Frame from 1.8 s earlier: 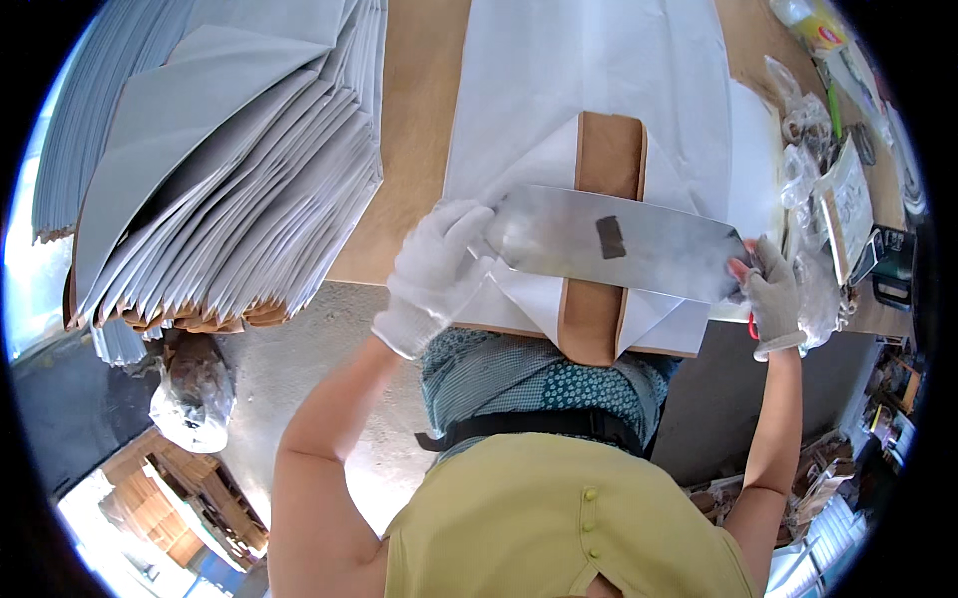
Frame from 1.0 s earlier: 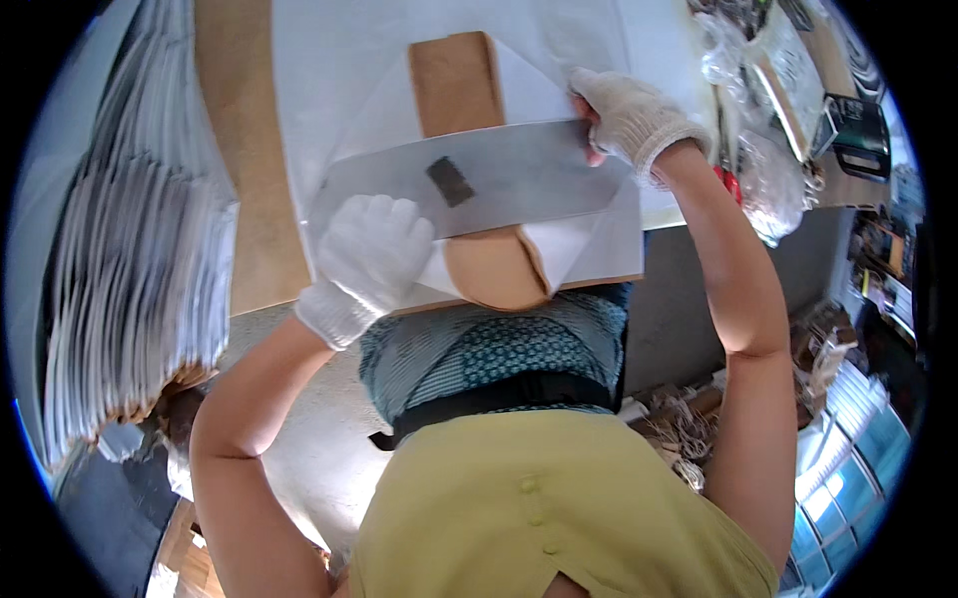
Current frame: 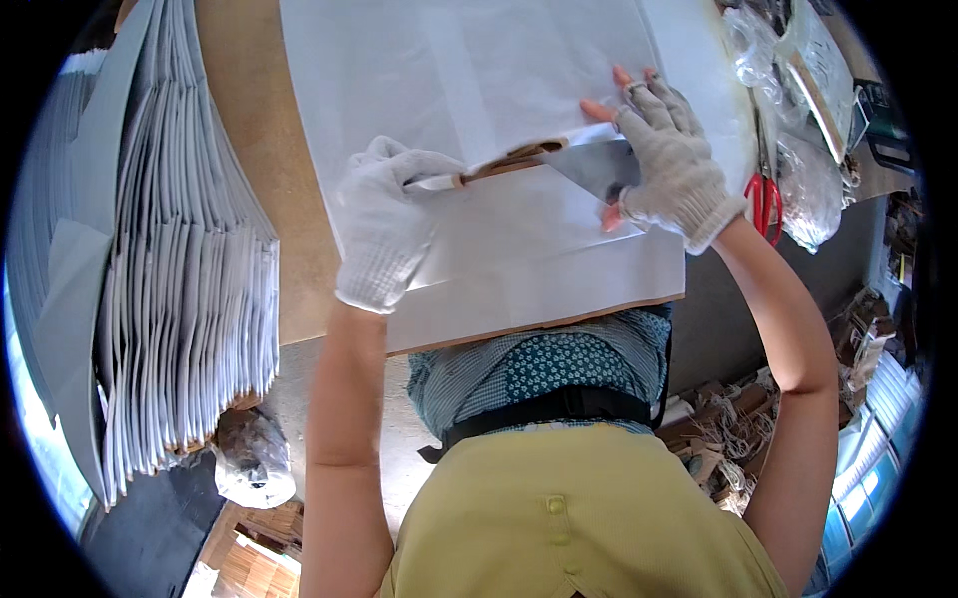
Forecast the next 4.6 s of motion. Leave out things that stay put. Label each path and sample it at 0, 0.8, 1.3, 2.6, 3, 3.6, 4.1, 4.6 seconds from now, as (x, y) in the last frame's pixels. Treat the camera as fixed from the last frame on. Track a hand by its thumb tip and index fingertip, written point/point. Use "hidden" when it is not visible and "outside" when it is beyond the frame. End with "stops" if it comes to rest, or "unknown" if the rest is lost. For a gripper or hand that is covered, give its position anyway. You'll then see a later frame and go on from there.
flat metal template plate: (591, 167) (653, 179) (409, 234) (448, 43) stops
white paper bag with brown lining: (479, 105) (480, 108) (473, 76) (122, 193) (89, 180) stops
white paper bag with brown lining: hidden hidden hidden (477, 81) (485, 77) (483, 67) (495, 88) (494, 80)
left hand: (457, 195)/(447, 170) (460, 219)/(452, 178) (381, 221)/(373, 190) (102, 414)/(96, 405) (362, 278)/(363, 267) (344, 205)/(350, 237) (368, 235)/(364, 246) (354, 209)/(365, 236)
right hand: (613, 195)/(593, 100) (521, 190)/(498, 146) (620, 159)/(598, 118) (678, 234)/(675, 162) (723, 225)/(725, 193) (684, 101)/(674, 113) (677, 165)/(673, 160) (700, 135)/(686, 116)

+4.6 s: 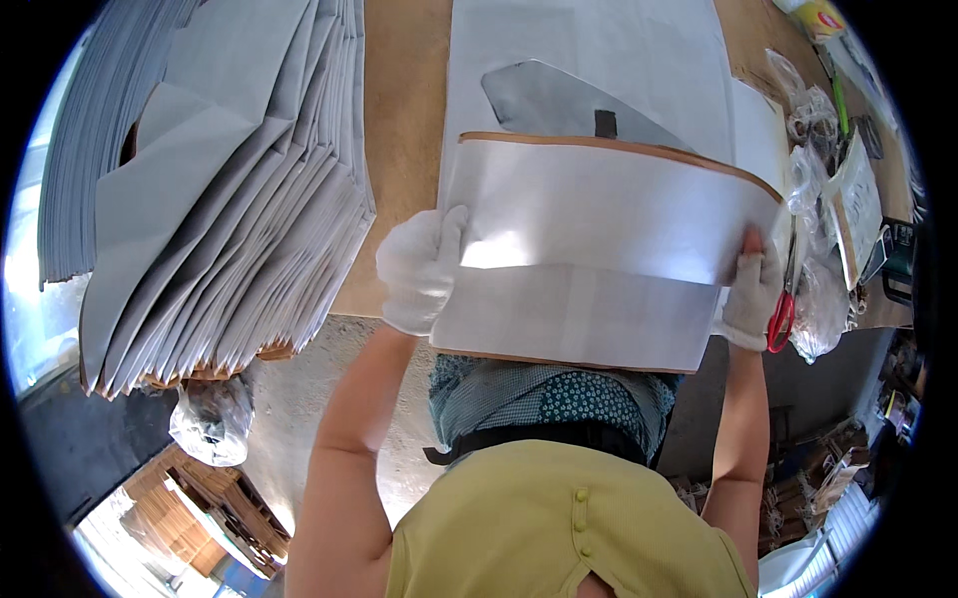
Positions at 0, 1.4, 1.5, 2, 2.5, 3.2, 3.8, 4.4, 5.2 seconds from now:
white paper bag with brown lining: (596, 149) (580, 161) (580, 149) (590, 78) (608, 88) (604, 157) (599, 190) (585, 199) (587, 187)
left hand: (466, 214)/(461, 241) (545, 226)/(540, 178) (544, 233)/(541, 180) (595, 190)/(597, 116) (593, 173)/(608, 126) (623, 292)/(626, 274) (653, 265)/(649, 239) (641, 181)/(611, 175) (420, 154)/(476, 154)
right hand: (748, 248)/(740, 230) (608, 199)/(616, 155) (673, 205)/(683, 168) (746, 192)/(759, 177) (742, 235)/(748, 218) (744, 258)/(740, 242) (670, 303)/(690, 261) (610, 343)/(609, 301) (534, 241)/(530, 205)

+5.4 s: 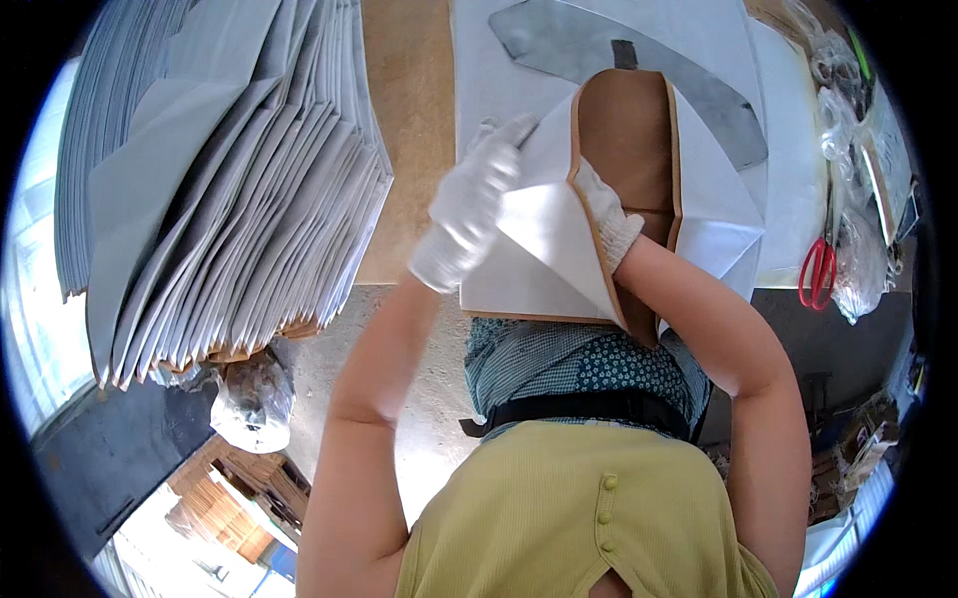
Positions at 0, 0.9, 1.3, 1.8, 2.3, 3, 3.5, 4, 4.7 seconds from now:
flat metal template plate: (632, 55) (632, 55) (620, 57) (691, 172) (614, 207) (612, 206) (630, 167) (695, 233) (712, 223)
white paper bag with brown lining: (614, 135) (610, 133) (618, 96) (608, 95) (604, 120) (616, 114) (619, 108) (605, 97) (625, 46)
left hand: (492, 140)/(521, 124) (607, 165)/(577, 98) (587, 197)/(566, 123) (523, 237)/(508, 181) (491, 238)/(486, 219) (542, 254)/(545, 247) (564, 192)/(544, 119) (562, 193)/(583, 179) (575, 196)/(560, 153)
right hand: (522, 201)/(531, 163) (616, 336)/(593, 317) (722, 127)/(748, 101) (816, 210)/(823, 177) (734, 210)/(744, 194) (720, 244)/(720, 204) (698, 238)/(704, 166) (697, 242)/(695, 184) (608, 182)/(608, 141)

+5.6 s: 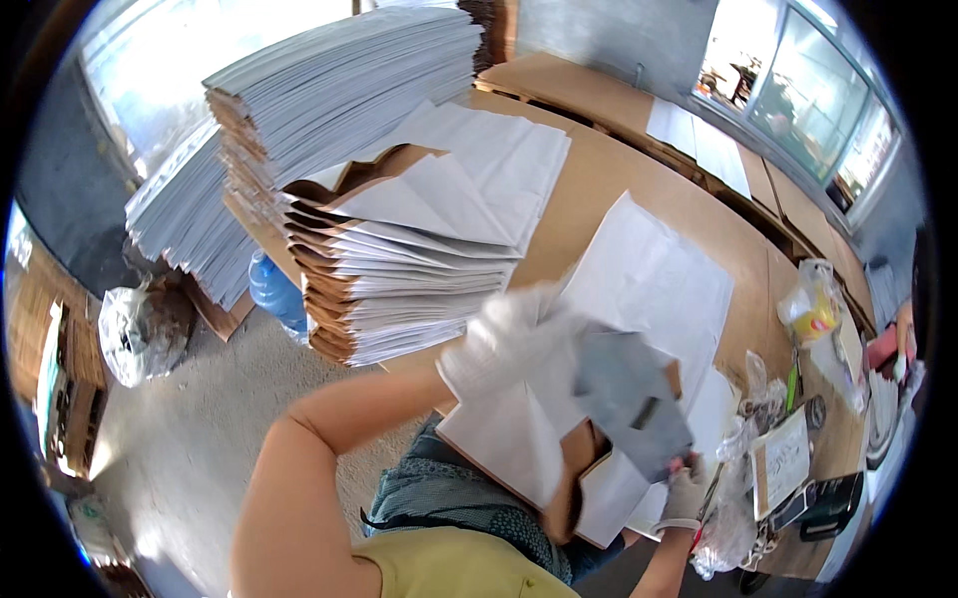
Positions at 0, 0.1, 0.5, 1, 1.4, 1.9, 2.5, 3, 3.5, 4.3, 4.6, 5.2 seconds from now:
flat metal template plate: (636, 407) (674, 384) (627, 354) stops
white paper bag with brown lining: (599, 344) (553, 322) (414, 165) (481, 186) stops
white paper bag with brown lining: hidden hidden (589, 360) (601, 386) (600, 375) (601, 384) (594, 383) (588, 390) (600, 378) (616, 356) (613, 365) (581, 390)
left hand: (559, 316)/(553, 317) (540, 218)/(525, 212) (306, 125)/(304, 132) (465, 395)/(500, 390) (515, 370)/(501, 373) (518, 366)/(497, 377) (551, 399)/(561, 377) (549, 398)/(560, 375) (551, 394)/(559, 373) (598, 375)/(618, 349) (573, 434)/(603, 420) (574, 473)/(573, 461)
right hand: (672, 461)/(682, 446) (705, 445)/(711, 432) (679, 450)/(701, 424) (623, 558)/(630, 539) (726, 473)/(719, 466) (679, 449)/(679, 448) (666, 442)/(673, 446) (612, 414)/(633, 393) (656, 450)/(669, 427) (681, 445)/(686, 430) (658, 454)/(664, 445) (666, 457)/(666, 447)

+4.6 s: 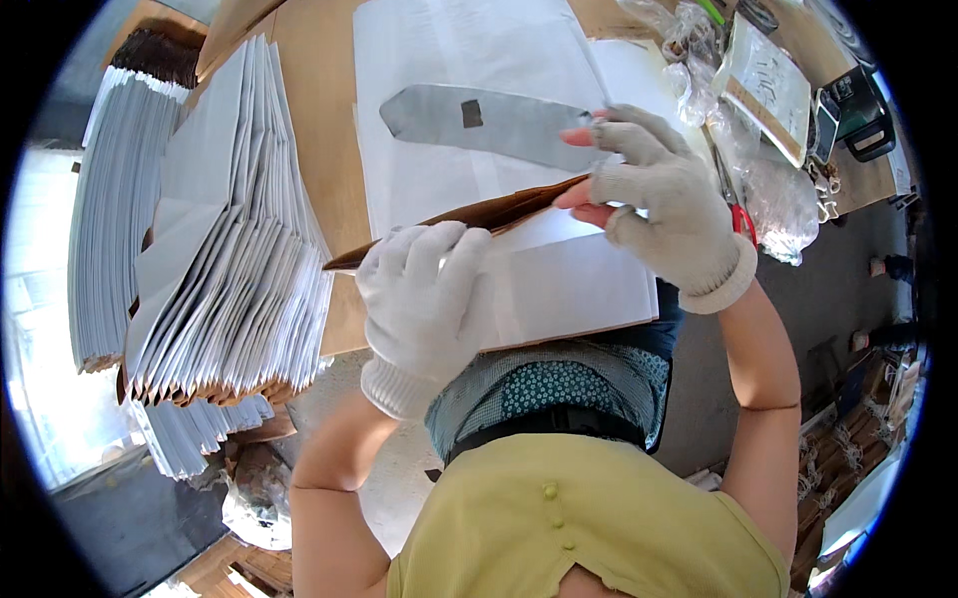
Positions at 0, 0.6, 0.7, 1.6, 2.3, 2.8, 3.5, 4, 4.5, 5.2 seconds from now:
white paper bag with brown lining: (479, 142) (499, 183) (508, 178) (514, 195) (484, 170) (483, 163) (488, 154) (495, 141) (473, 136) (509, 187)
left hand: (472, 271)/(480, 232) (547, 278)/(538, 264) (570, 261)/(565, 245) (393, 298)/(418, 256) (395, 290)/(394, 274) (399, 237)/(391, 234) (468, 234)/(442, 204) (494, 235)/(470, 183) (476, 171)/(458, 127) (545, 311)/(533, 296)
right hand: (592, 201)/(587, 187) (624, 182)/(613, 170) (631, 191)/(622, 183) (661, 275)/(647, 263) (653, 217)/(645, 199) (631, 186)/(626, 174) (505, 206)/(496, 168) (637, 167)/(634, 139) (570, 165)/(562, 151) (621, 188)/(612, 176)

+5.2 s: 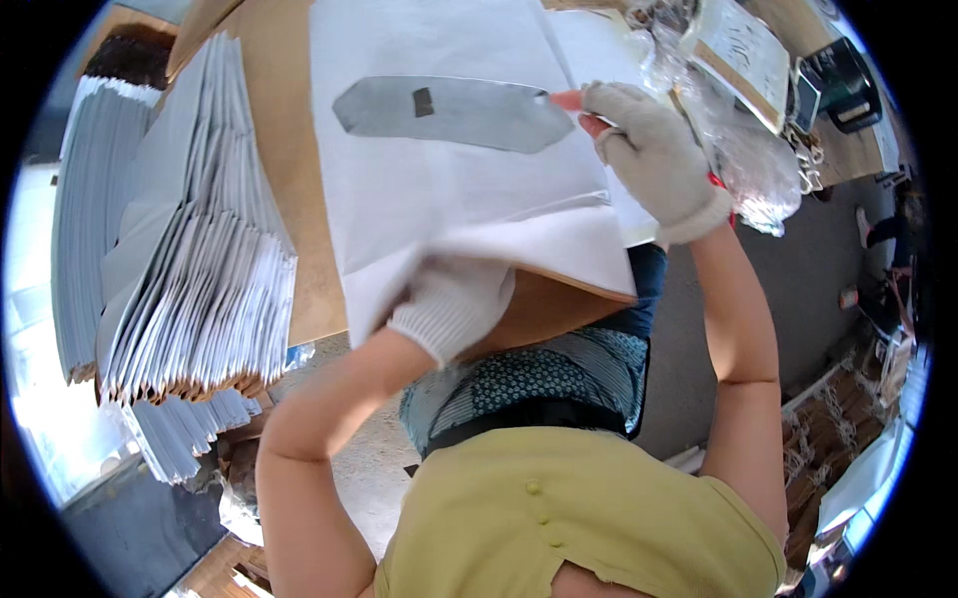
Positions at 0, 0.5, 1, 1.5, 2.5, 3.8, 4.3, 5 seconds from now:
white paper bag with brown lining: (464, 164) (464, 165) (472, 173) (460, 190) (468, 165) (443, 182) (455, 179) (448, 156)
left hand: (508, 290)/(495, 275) (555, 252)/(555, 225) (532, 291)/(534, 271) (490, 348)/(496, 328) (554, 245)/(559, 217) (371, 221)/(375, 193) (416, 235)/(391, 191) (455, 240)/(417, 186)
right hand: (578, 157)/(568, 145) (623, 199)/(610, 183) (573, 200)/(548, 194) (603, 218)/(566, 209) (633, 197)/(619, 183) unknown

